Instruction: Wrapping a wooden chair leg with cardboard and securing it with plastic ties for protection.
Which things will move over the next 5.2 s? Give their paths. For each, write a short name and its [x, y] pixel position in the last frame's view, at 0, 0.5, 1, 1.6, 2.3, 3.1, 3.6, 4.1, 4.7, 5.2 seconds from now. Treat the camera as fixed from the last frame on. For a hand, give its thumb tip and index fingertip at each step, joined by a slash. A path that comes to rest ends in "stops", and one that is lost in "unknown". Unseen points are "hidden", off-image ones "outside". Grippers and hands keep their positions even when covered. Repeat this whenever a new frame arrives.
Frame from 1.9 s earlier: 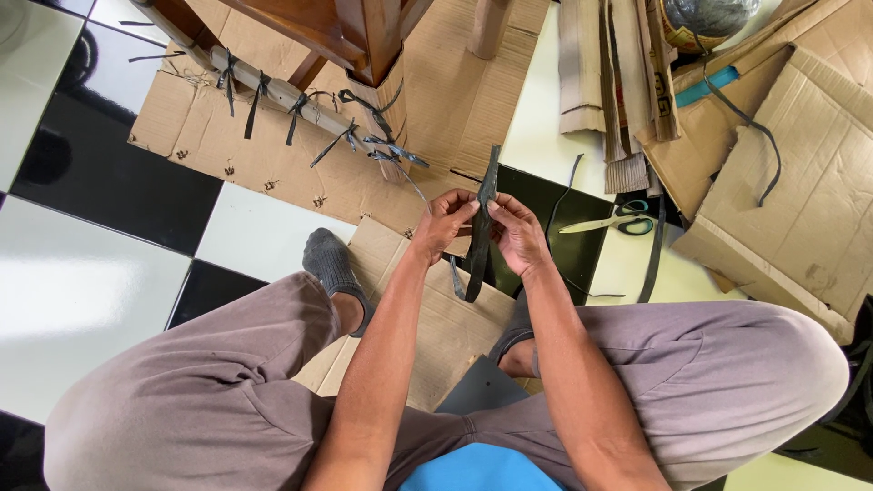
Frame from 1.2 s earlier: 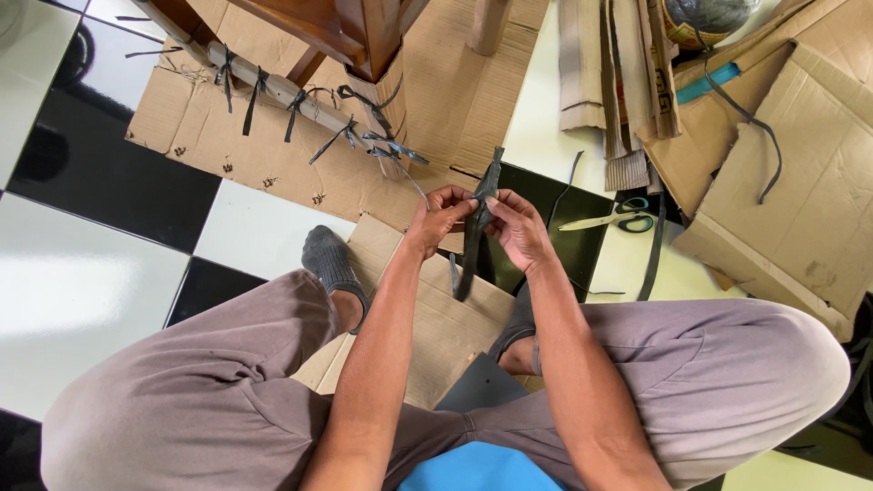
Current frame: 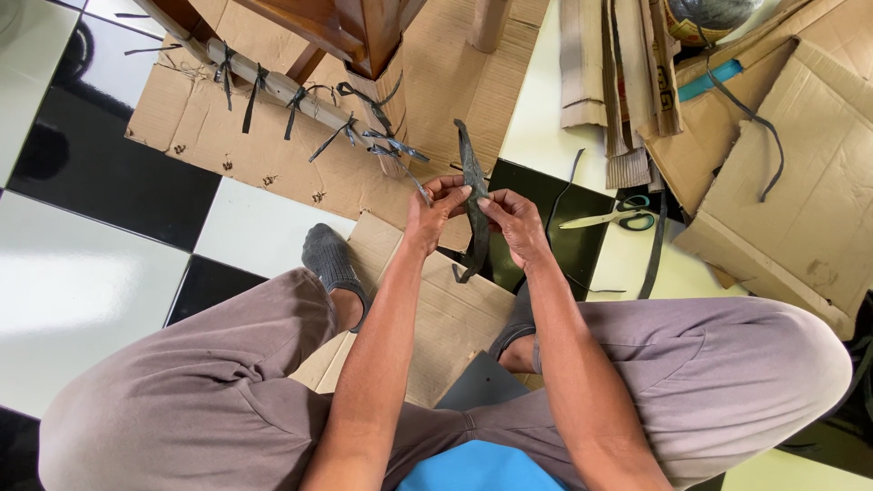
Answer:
black plastic tie strip: [476, 202] [475, 194] [485, 198] [484, 196] [481, 193] [480, 194] [491, 193] [588, 192] [646, 195] [506, 204]
thin black plastic strips: hidden hidden hidden hidden hidden hidden hidden [365, 194] [284, 200] [449, 206]
left hand: [472, 188]/[466, 179] [474, 190]/[469, 188] [479, 199]/[475, 192] [482, 199]/[480, 197] [480, 198]/[475, 199] [474, 201]/[473, 205] [477, 191]/[481, 194] [354, 196]/[354, 198] [280, 217]/[286, 220] [455, 211]/[445, 207]
right hand: [479, 199]/[482, 203] [476, 203]/[481, 204] [488, 193]/[489, 199] [493, 191]/[492, 194] [486, 201]/[486, 204] [485, 204]/[486, 207] [500, 201]/[499, 200] [606, 195]/[601, 195] [641, 201]/[628, 202] [501, 213]/[503, 215]

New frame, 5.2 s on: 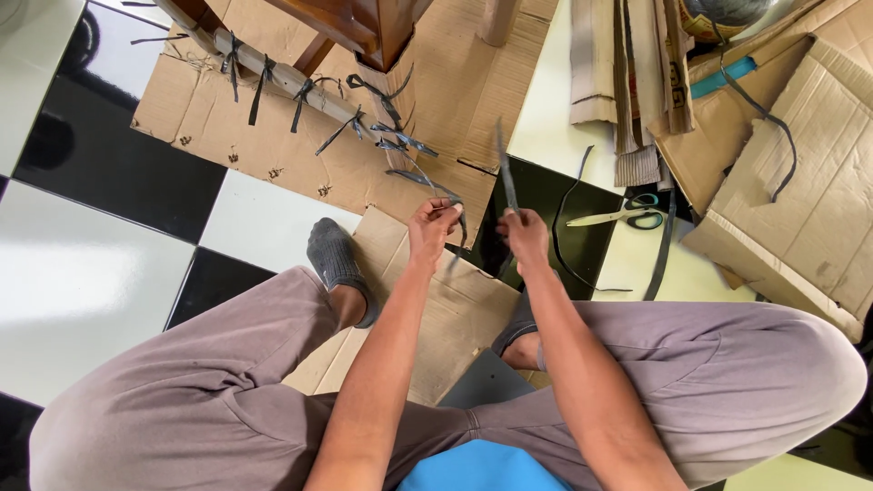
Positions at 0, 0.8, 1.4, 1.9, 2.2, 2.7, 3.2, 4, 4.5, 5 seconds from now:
black plastic tie strip: [513, 202] [533, 183] [533, 183] [533, 183] [533, 183] [533, 183] [531, 200] [466, 191] [437, 190] [465, 196]
thin black plastic strips: [456, 203] [478, 203] [479, 204] [384, 178] [355, 178] [466, 227] [454, 226] [463, 244] stops
left hand: [462, 208]/[452, 204] [471, 213]/[470, 212] [470, 214]/[470, 211] [363, 181]/[362, 186] [339, 183]/[342, 187] [464, 227]/[456, 223] [446, 225]/[439, 220] [472, 194]/[469, 192] [434, 190]/[427, 186] [464, 203]/[465, 197]
right hand: [508, 211]/[510, 212] [480, 210]/[481, 209] [484, 209]/[483, 206] [582, 201]/[575, 204] [616, 187]/[615, 191] [456, 242]/[453, 240] [526, 232]/[530, 223] [488, 212]/[482, 218] [618, 221]/[618, 219] [506, 200]/[519, 178]

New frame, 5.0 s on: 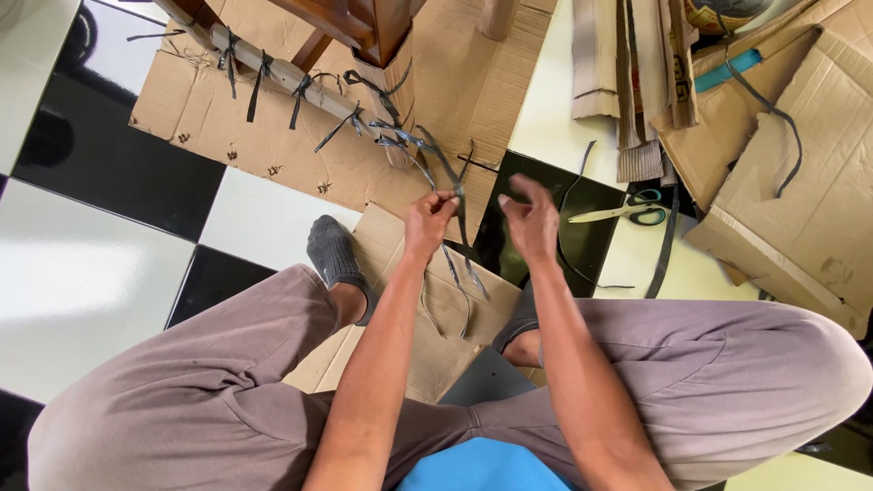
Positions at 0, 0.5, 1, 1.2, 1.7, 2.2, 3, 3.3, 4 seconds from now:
black plastic tie strip: [458, 195] [478, 202] [477, 203] [478, 204] [376, 192] [346, 203] [474, 226] [490, 233] [456, 144]
thin black plastic strip: hidden hidden hidden hidden [535, 210] [541, 206] [486, 242] stops
left hand: [458, 202]/[459, 195] [472, 208]/[472, 202] [473, 207]/[472, 206] [474, 208]/[473, 208] [361, 182]/[364, 185] [338, 186]/[336, 188] [479, 229]/[479, 228] [467, 237]/[469, 240] [380, 180]/[380, 165]
right hand: [500, 198]/[514, 176] [483, 208]/[480, 207] [484, 208]/[481, 208] [484, 208]/[481, 208] [560, 211]/[556, 211] [540, 206]/[539, 206] [479, 209]/[477, 211] [519, 191]/[510, 192] [461, 147]/[455, 143]

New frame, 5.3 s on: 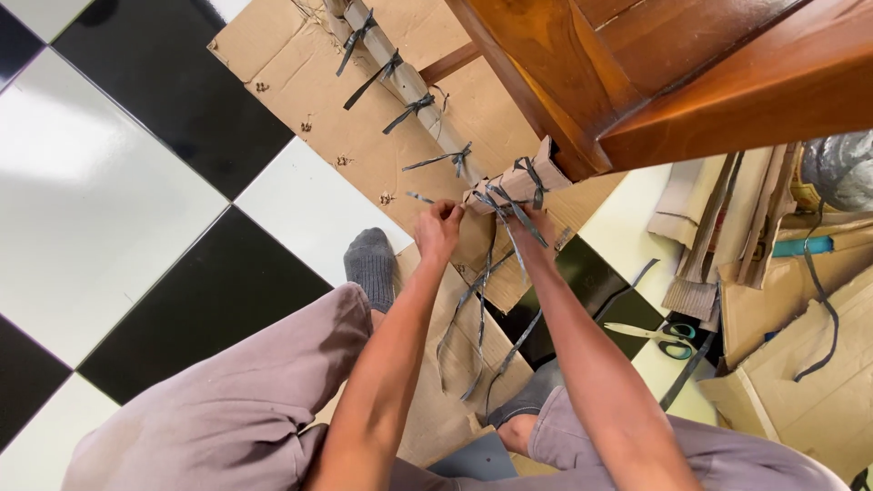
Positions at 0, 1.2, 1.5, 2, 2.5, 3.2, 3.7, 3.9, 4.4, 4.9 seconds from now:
black plastic tie strip: [464, 205] [484, 231] [485, 229] [493, 228] [492, 232] [484, 235] [494, 230] [491, 224] stops
left hand: [464, 205]/[460, 206] [487, 231]/[485, 229] [487, 234]/[483, 230] [491, 245]/[493, 237] [485, 235]/[486, 232] [480, 228]/[479, 231] [490, 232]/[491, 236] [491, 230]/[491, 235] [484, 232]/[483, 234] [473, 208]/[487, 219]
right hand: [511, 206]/[508, 215] [475, 250]/[471, 251] [489, 257]/[487, 244] [497, 227]/[497, 226] [502, 239]/[498, 231] [498, 270]/[499, 268] [516, 232]/[516, 232] [493, 223]/[494, 220] [496, 234]/[488, 225] [500, 226]/[497, 230]

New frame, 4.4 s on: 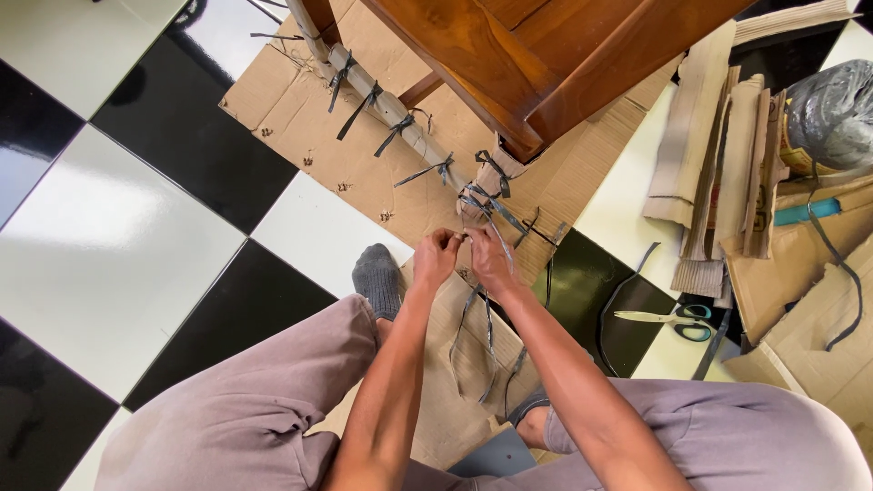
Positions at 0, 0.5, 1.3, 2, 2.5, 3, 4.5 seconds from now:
left hand: [459, 238]/[460, 240] [444, 217]/[461, 226] [459, 244]/[458, 236] [435, 223]/[435, 219] [473, 236]/[469, 238] [469, 245]/[470, 240] [460, 223]/[463, 229]
right hand: [471, 238]/[462, 231] [472, 231]/[472, 235] [471, 238]/[469, 232] [487, 224]/[492, 231] [476, 245]/[468, 247] [467, 228]/[473, 230] [471, 227]/[474, 226]

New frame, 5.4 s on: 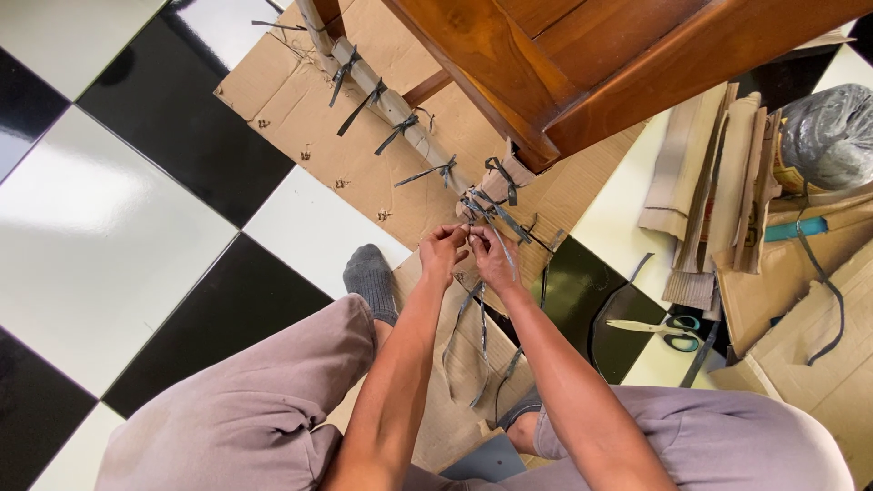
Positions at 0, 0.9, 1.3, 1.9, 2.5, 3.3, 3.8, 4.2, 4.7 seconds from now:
wooden chair: [562, 68] [562, 68] [562, 68] [562, 68] [562, 68] [562, 68] [562, 68] outside outside
thin black plastic strips: [477, 291] [477, 291] [477, 291] [487, 307] [508, 312] [542, 308] stops
thin black plastic strip: [542, 297] [542, 297] [542, 297] [542, 297] [533, 302] [539, 315] stops
left hand: [467, 226]/[463, 226] [438, 210]/[443, 216] [439, 206]/[445, 213] [478, 280]/[469, 285] [500, 291]/[497, 293] [537, 190]/[491, 145] [608, 113]/[537, 55] [631, 105]/[579, 43] [570, 103]/[542, 76]
right hand: [475, 236]/[469, 232] [491, 230]/[489, 232] [483, 253]/[486, 255] [475, 309]/[488, 308] [497, 301]/[507, 302] [592, 245]/[610, 245] [731, 44]/[783, 21] [717, 19]/outside [673, 55]/[719, 3]

